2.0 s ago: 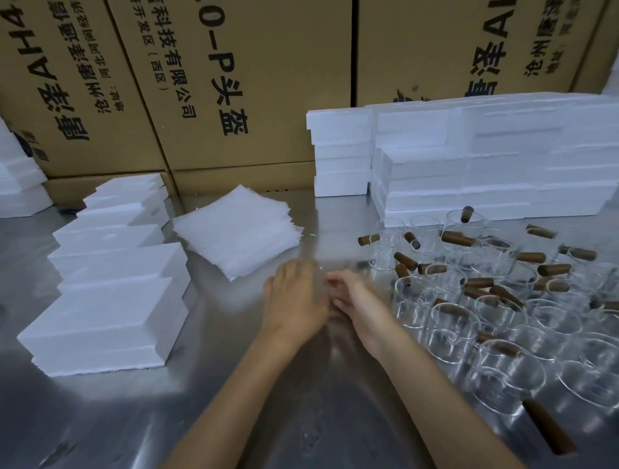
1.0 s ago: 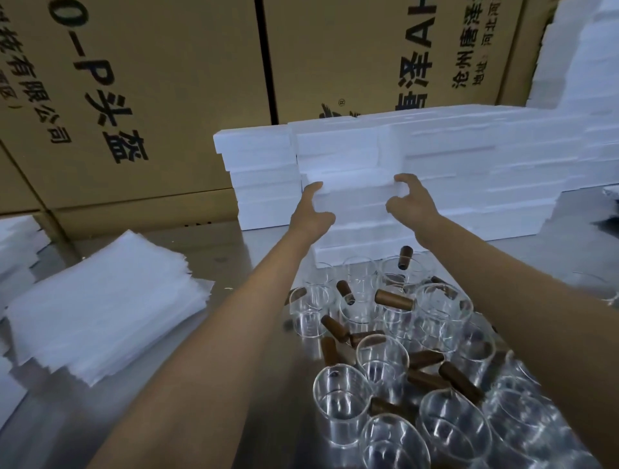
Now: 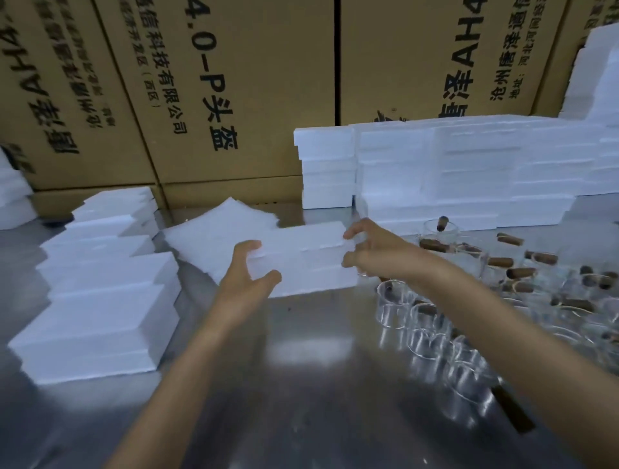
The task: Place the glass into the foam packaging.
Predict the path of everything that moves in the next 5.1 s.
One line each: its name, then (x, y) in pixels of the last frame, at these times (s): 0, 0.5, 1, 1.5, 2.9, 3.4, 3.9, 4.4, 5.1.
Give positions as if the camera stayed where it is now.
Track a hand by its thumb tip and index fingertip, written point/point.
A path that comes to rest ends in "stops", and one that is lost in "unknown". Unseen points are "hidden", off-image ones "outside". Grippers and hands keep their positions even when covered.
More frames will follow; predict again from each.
white foam lid: (300, 248) (269, 257) (301, 255) (303, 263) (285, 249) stops
white foam tray: (309, 278) (290, 313) (299, 312) (298, 312) (287, 299) stops
glass cup with wooden handle: (367, 260) (367, 260) (367, 260) (367, 260) (298, 245) (328, 247) (320, 253) (326, 255) (317, 252)
left hand: (277, 267)/(261, 240) (220, 262)/(224, 258) (261, 269)/(270, 262) (274, 273)/(268, 269) (309, 259)/(287, 222) (320, 264)/(308, 210) (307, 266)/(305, 228) (313, 271)/(310, 232) (315, 268)/(303, 228)
right hand: (341, 258)/(342, 237) (338, 311)/(335, 280) (336, 326)/(345, 316) (338, 313)/(341, 298) (315, 239)/(344, 227) (304, 255)/(329, 245) (297, 261)/(327, 239) (326, 255)/(307, 250) (319, 255)/(322, 243)

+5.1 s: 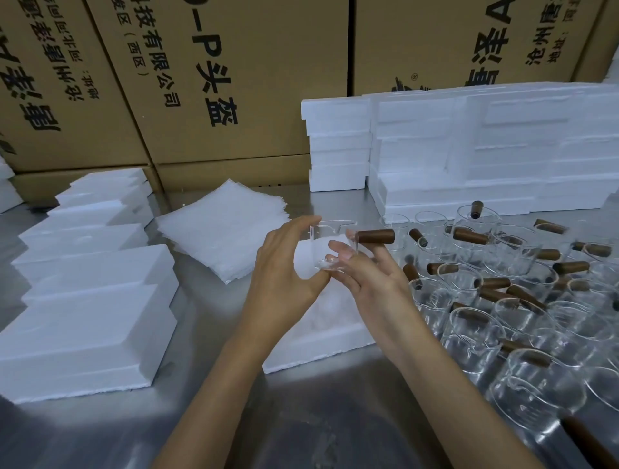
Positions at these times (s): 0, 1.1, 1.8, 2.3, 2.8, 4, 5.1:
glass cup with wooden handle: (335, 244) (335, 245) (341, 235) (389, 221) (398, 219) (390, 220) (343, 240)
bubble wrap sheet: (223, 226) (223, 226) (223, 226) (223, 226) (234, 220) (242, 296) (325, 235)
left hand: (336, 265)/(322, 218) (333, 267)/(316, 224) (345, 259)/(326, 218) (329, 276)/(325, 261) (252, 216)/(256, 204) (352, 280)/(322, 278) (316, 242)/(344, 230)
right hand: (342, 250)/(343, 235) (365, 247)/(356, 241) (372, 238)/(353, 267) (385, 243)/(380, 247) (391, 239)/(389, 242) (384, 240)/(380, 243) (351, 262)/(356, 266)

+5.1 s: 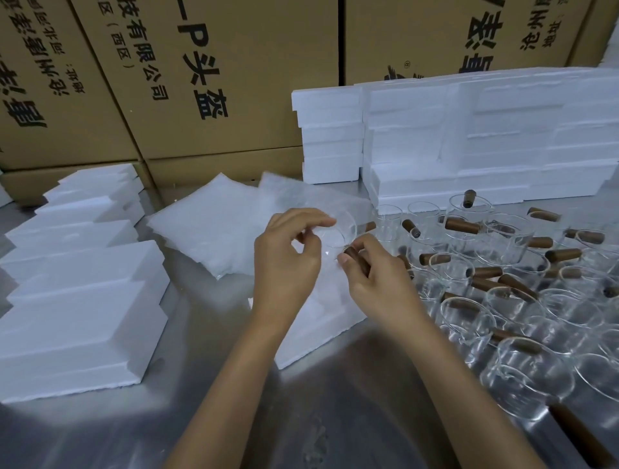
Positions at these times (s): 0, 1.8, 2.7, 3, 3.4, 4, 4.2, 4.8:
glass cup with wooden handle: (333, 232) (318, 252) (319, 246) (332, 291) (362, 326) (348, 331) (348, 334) (348, 337)
bubble wrap sheet: (309, 227) (370, 256) (360, 216) (347, 263) (365, 319) (347, 308) (348, 330) (350, 345)
left hand: (305, 235)/(332, 222) (334, 225)/(322, 214) (337, 257)/(320, 225) (347, 325)/(320, 263) (399, 374)/(380, 298) (348, 314)/(337, 287) (353, 311)/(359, 294) (339, 311)/(352, 313)
right hand: (342, 255)/(346, 258) (362, 277)/(357, 270) (356, 230)/(359, 228) (356, 270)/(354, 259) (383, 307)/(386, 304) (369, 314)/(373, 305) (368, 317)/(362, 294) (354, 329)/(362, 329)

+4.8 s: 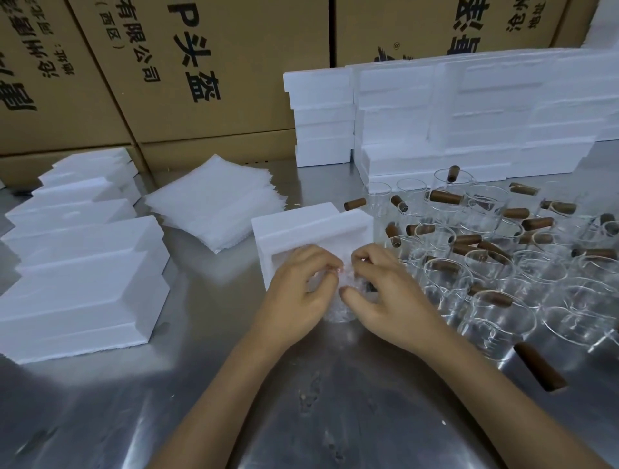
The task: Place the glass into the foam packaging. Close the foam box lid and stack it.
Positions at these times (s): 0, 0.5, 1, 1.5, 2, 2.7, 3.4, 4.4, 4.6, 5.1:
white foam lid: (293, 218) (293, 218) (293, 218) (293, 218) (293, 218) (293, 218) (293, 218) (301, 189) (309, 202) (322, 244)
glass cup with wooden handle: (339, 295) (335, 295) (342, 304) (357, 319) (324, 266) (286, 252) (287, 266) (293, 264) (293, 264) hidden
bubble wrap sheet: (339, 290) (335, 291) (344, 302) (361, 315) (327, 264) (289, 249) (291, 264) (297, 263) (297, 263) hidden
left hand: (330, 271)/(342, 273) (327, 282)/(339, 276) (362, 315)/(343, 315) (376, 339)/(364, 323) (350, 293)/(325, 237) (303, 265)/(288, 223) (304, 281)/(293, 246) (299, 207)/(290, 184) (303, 229)/(303, 189) (315, 281)/(311, 230)
right hand: (344, 287)/(352, 289) (348, 294)/(344, 305) (362, 293)/(349, 287) (389, 318)/(373, 306) (362, 267)/(351, 257) (314, 248)/(315, 243) (314, 271)/(316, 270) (366, 216)/(352, 202) (406, 198)/(396, 185) (392, 207)/(383, 193)

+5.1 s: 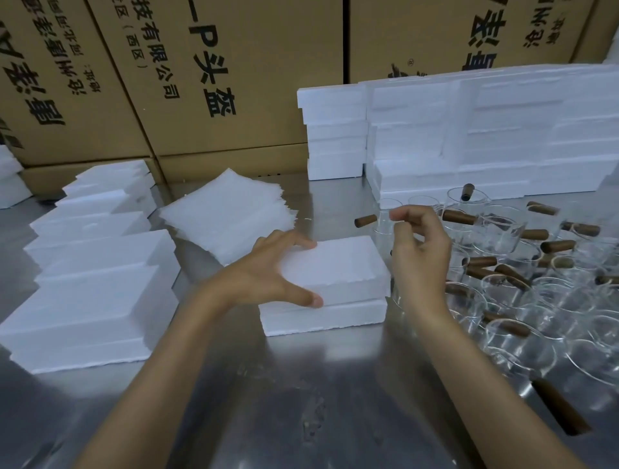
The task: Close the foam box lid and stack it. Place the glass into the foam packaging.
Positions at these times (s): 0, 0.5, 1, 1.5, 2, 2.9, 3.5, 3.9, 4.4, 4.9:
white foam lid: (329, 269) (319, 274) (317, 272) (268, 286) (228, 292) (128, 311) stops
white foam tray: (325, 315) (325, 315) (315, 318) (260, 340) (212, 340) (125, 355) (114, 355) stops
closed white foam box: (85, 317) (85, 317) (85, 317) (85, 317) (43, 330) outside (22, 323) stops
white foam lid: (412, 174) (412, 174) (412, 174) (412, 174) (412, 174) (412, 174) (412, 174) (412, 174) (414, 174) (396, 173)
left hand: (321, 303)/(319, 248) (320, 299)/(318, 250) (302, 254)/(273, 248) (236, 259)/(217, 253) (201, 261)/(211, 264) (153, 264)/(178, 258) (311, 257)/(326, 254) (347, 180)/(350, 175) (396, 191)/(388, 164) (364, 195)/(367, 172)
right hand: (403, 228)/(393, 214) (349, 252)/(342, 234) (350, 260)/(342, 264) (299, 274)/(291, 276) (221, 281)/(229, 276) (160, 285)/(171, 299) (337, 259)/(329, 260) (368, 186)/(356, 187) (447, 171)/(447, 159) (428, 184)/(424, 171)

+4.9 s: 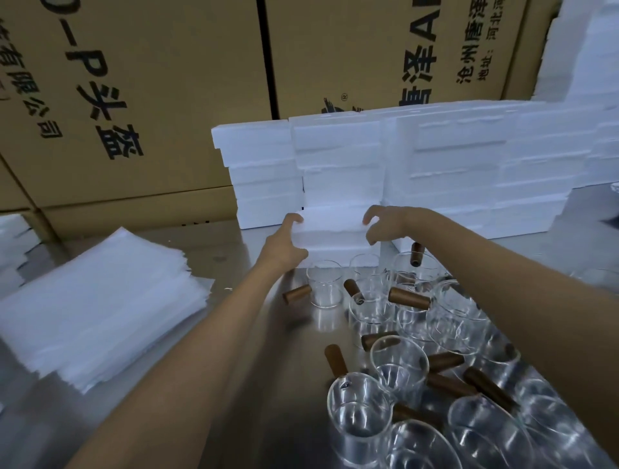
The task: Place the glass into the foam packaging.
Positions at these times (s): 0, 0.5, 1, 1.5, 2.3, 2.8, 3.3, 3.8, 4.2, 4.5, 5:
white foam lid: (335, 225) (283, 223) (335, 221) (317, 215) (195, 340) (213, 262) (240, 280) stops
white foam tray: (343, 257) (343, 257) (342, 256) (319, 248) outside outside stops
glass cup with wooden handle: (457, 315) (457, 315) (457, 315) (457, 315) (457, 315) (457, 315) (457, 315) (457, 315) (449, 309) (407, 283) (185, 354)
left hand: (300, 252)/(301, 224) (259, 248)/(253, 218) (306, 240)/(301, 218) (287, 231)/(281, 208) (159, 360)/(142, 330) (186, 291)/(178, 253) (216, 309)/(229, 285) (227, 300)/(240, 284) (239, 320)/(252, 301) (234, 322)/(248, 301) (216, 380)/(161, 335)
right hand: (372, 239)/(367, 221) (318, 240)/(320, 229) (362, 226)/(384, 214) (340, 219)/(361, 214) (236, 345)/(273, 320) (269, 271)/(280, 234) (302, 275)/(298, 257) (410, 315)/(405, 299) (421, 308)/(427, 288) (355, 272)/(357, 263) (221, 322)/(205, 299)

